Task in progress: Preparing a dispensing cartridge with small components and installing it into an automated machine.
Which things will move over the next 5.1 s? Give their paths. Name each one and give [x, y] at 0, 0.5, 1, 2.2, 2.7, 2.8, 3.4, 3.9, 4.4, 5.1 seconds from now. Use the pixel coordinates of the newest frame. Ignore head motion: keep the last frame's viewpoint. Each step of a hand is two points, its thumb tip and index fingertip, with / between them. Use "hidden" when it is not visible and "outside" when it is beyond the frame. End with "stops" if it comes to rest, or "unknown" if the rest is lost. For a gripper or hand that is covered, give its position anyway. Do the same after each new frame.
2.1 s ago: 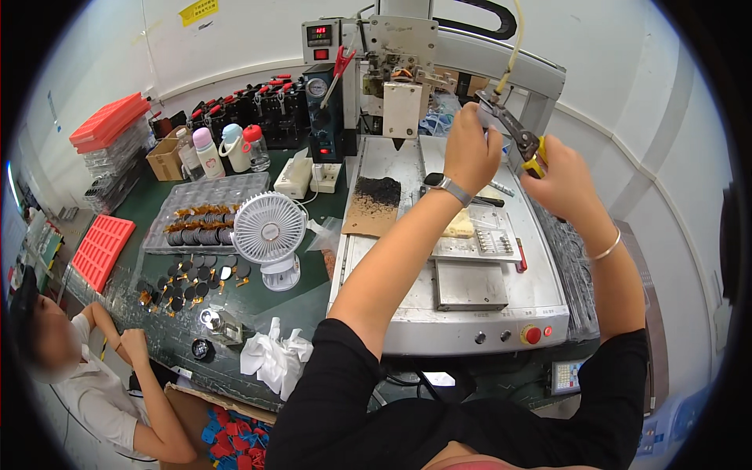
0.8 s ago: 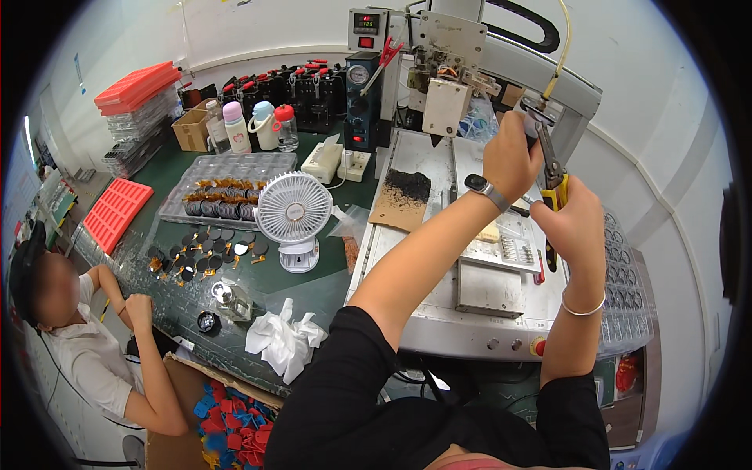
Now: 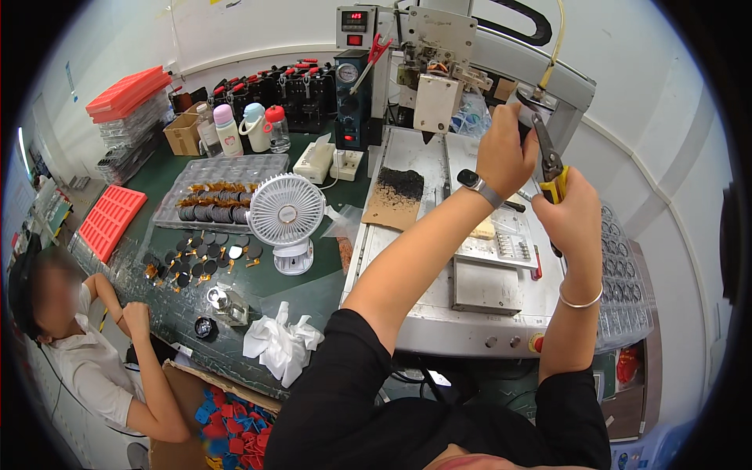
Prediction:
yellow-handled pliers: [552, 176] [558, 175] [555, 178] [553, 172] [558, 179] [571, 183] [555, 173] [554, 164] [550, 164] [568, 187]
left hand: [531, 131]/[519, 110] [537, 131]/[519, 107] [533, 132]/[517, 112] [527, 126]/[510, 105] [533, 120]/[524, 108] [540, 121]/[530, 110] [536, 117]/[525, 108] [541, 118]/[525, 107] [534, 121]/[517, 109] [524, 102]/[538, 122]
right hand: [543, 195]/[560, 191] [548, 193]/[565, 190] [542, 199]/[557, 194] [528, 188]/[530, 174] [540, 201]/[555, 185] [546, 202]/[561, 177] [541, 194]/[546, 183] [539, 187]/[543, 177] [540, 193]/[539, 182] [556, 213]/[569, 200]

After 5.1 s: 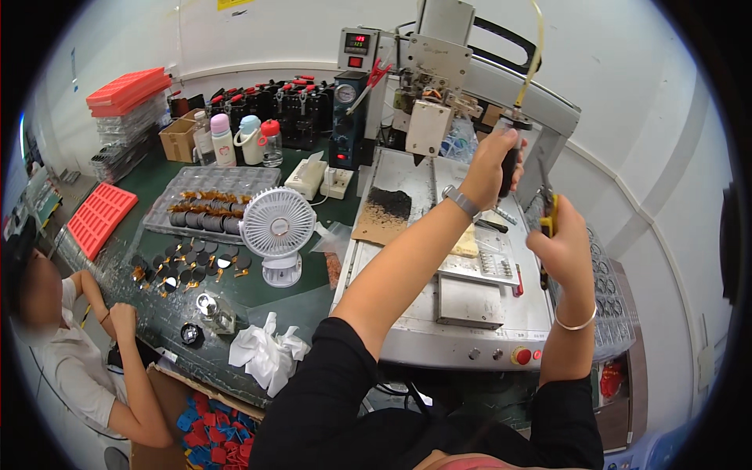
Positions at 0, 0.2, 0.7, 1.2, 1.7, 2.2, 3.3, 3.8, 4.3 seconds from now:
yellow-handled pliers: [549, 208] [563, 223] [557, 230] [555, 231] [551, 233] [575, 167] [555, 160] [556, 161] [565, 163]
dispensing syringe cartridge with air hose: [510, 155] [509, 156] [507, 156] [508, 158] [507, 158] [499, 154] [503, 172] [514, 184] [522, 185]
left hand: [510, 129]/[523, 147] [502, 123]/[518, 151] [496, 125]/[519, 148] [504, 129]/[520, 149] [505, 123]/[521, 147] [532, 171]/[512, 161] [535, 177]/[514, 176] [540, 196]/[522, 195] [556, 188]/[536, 189]
right hand: [537, 232]/[549, 220] [550, 247]/[558, 231] [546, 252]/[553, 236] [543, 257]/[552, 237] [540, 255]/[553, 240] [581, 196]/[585, 165] [572, 191]/[558, 169] [575, 190]/[560, 167] [582, 192]/[573, 169]

